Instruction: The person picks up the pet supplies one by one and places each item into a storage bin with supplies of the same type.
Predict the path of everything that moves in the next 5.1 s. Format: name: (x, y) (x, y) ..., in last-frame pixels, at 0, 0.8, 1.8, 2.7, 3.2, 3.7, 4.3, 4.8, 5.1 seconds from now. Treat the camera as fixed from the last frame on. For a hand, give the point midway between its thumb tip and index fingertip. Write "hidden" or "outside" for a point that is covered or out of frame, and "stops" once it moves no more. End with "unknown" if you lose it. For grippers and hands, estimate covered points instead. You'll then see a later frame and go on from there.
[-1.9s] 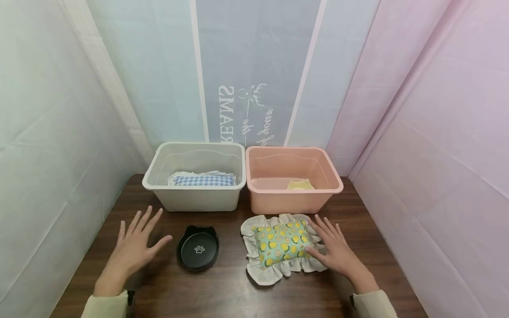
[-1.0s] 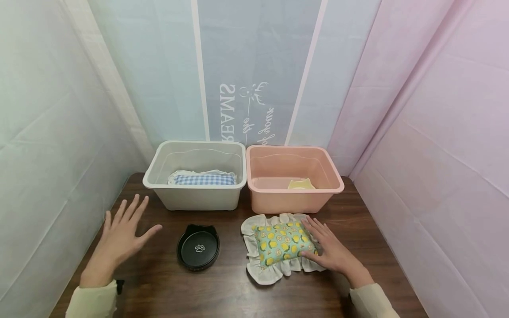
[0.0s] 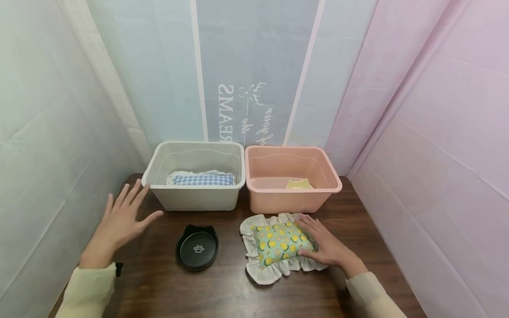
left hand: (155, 199) (160, 187) (164, 178) (162, 173) unknown

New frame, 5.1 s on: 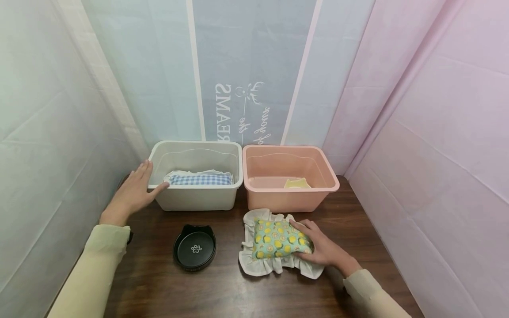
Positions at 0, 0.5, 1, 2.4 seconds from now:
lemon-print ruffled pet pillow: (282, 240) (276, 234) (270, 227) (258, 194)
right hand: (297, 240) (293, 235) (289, 229) (278, 195)

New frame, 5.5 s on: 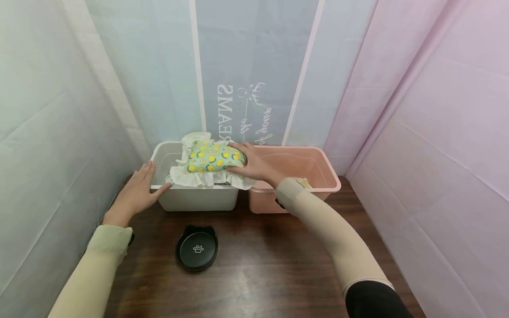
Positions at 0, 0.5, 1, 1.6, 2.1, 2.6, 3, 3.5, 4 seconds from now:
lemon-print ruffled pet pillow: (216, 157) (209, 156) (205, 157) (203, 161) (201, 163) (200, 166) (199, 168) (200, 171) (202, 173)
right hand: (229, 156) (222, 155) (217, 154) (214, 157) (211, 159) (208, 161) (208, 164) (208, 169) (209, 170)

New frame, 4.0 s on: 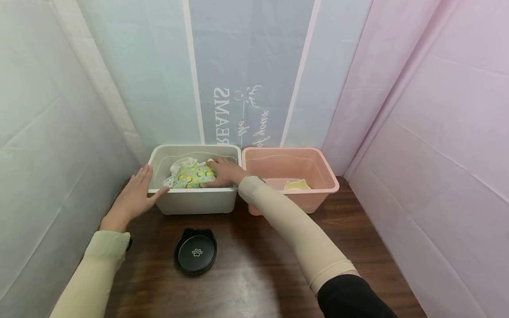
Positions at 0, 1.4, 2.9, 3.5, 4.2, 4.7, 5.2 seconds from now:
right hand: (206, 174) (212, 164) (249, 166) (267, 165) (279, 165) (287, 167) (297, 168)

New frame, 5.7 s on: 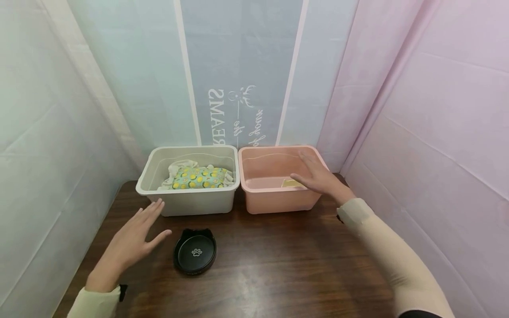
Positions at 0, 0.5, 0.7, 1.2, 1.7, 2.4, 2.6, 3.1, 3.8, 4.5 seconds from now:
left hand: (168, 220) (172, 227) (174, 231) (180, 239) (185, 247) (187, 257) (186, 258) (186, 261) stops
right hand: (299, 164) (306, 165) (308, 165) (312, 166) (315, 167) stops

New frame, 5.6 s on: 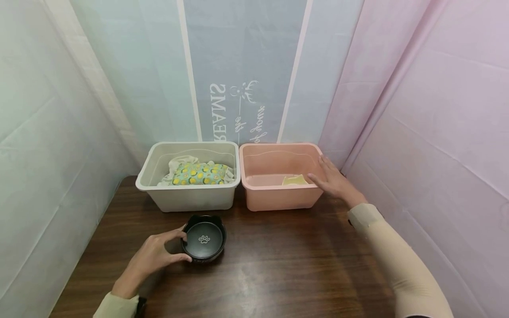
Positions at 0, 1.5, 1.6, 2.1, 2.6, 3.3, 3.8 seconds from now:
black cat-ear pet bowl: (204, 238) (230, 209) (232, 207) (238, 198) (244, 187) (255, 176) (260, 172)
left hand: (191, 252) (215, 226) (217, 223) (225, 211) (232, 201) (244, 188) (252, 183)

